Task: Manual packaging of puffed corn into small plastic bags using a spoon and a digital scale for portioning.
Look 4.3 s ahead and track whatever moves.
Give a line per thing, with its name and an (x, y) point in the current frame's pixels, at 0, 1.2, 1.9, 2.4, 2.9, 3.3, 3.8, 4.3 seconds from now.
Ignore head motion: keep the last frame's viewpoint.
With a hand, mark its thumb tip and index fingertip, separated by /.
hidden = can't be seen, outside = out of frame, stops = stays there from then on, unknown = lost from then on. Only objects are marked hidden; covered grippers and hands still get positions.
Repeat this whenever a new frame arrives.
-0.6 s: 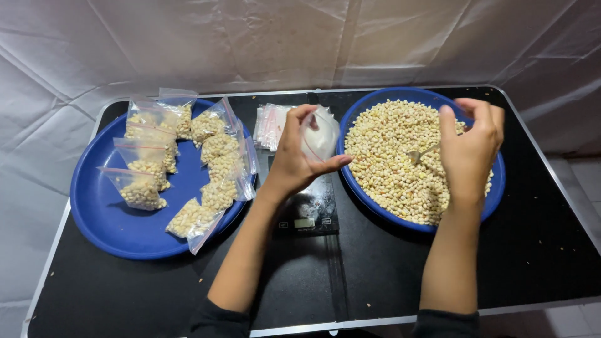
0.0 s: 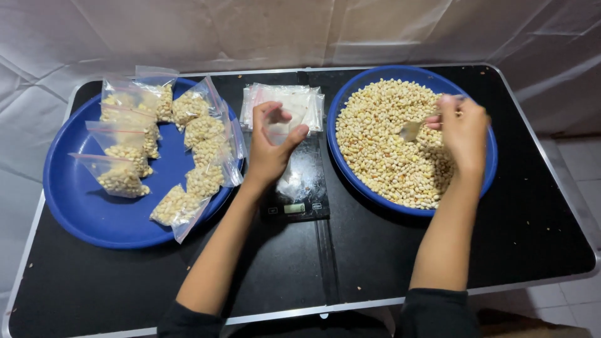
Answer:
metal spoon: (427, 121) (435, 126) (429, 109) (363, 119) (332, 135) (455, 95) (429, 115) (426, 123)
small clear zip bag: (283, 128) (296, 142) (310, 144) (315, 149) (309, 143) stops
left hand: (304, 128)/(281, 106) (320, 150)/(297, 122) (329, 153)/(307, 125) (338, 159)/(310, 126) (335, 151)/(310, 124) (327, 150)/(305, 124) stops
right hand: (446, 98)/(434, 105) (461, 113)/(452, 118) (453, 94)/(443, 101) (391, 95)/(380, 106) (334, 136)/(329, 133) (483, 81)/(477, 86) (454, 105)/(441, 110) (454, 110)/(442, 118)

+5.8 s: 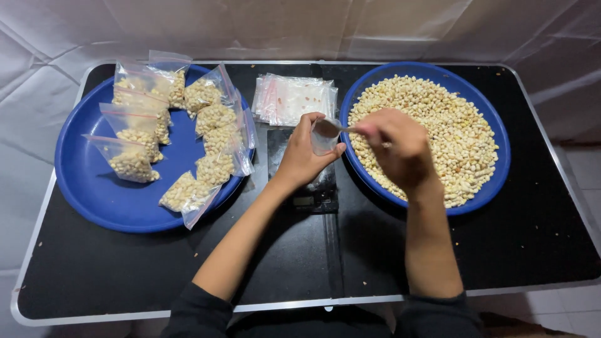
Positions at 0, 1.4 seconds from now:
metal spoon: (351, 130) (432, 123)
right hand: (355, 127)/(354, 129) (459, 107)/(445, 117)

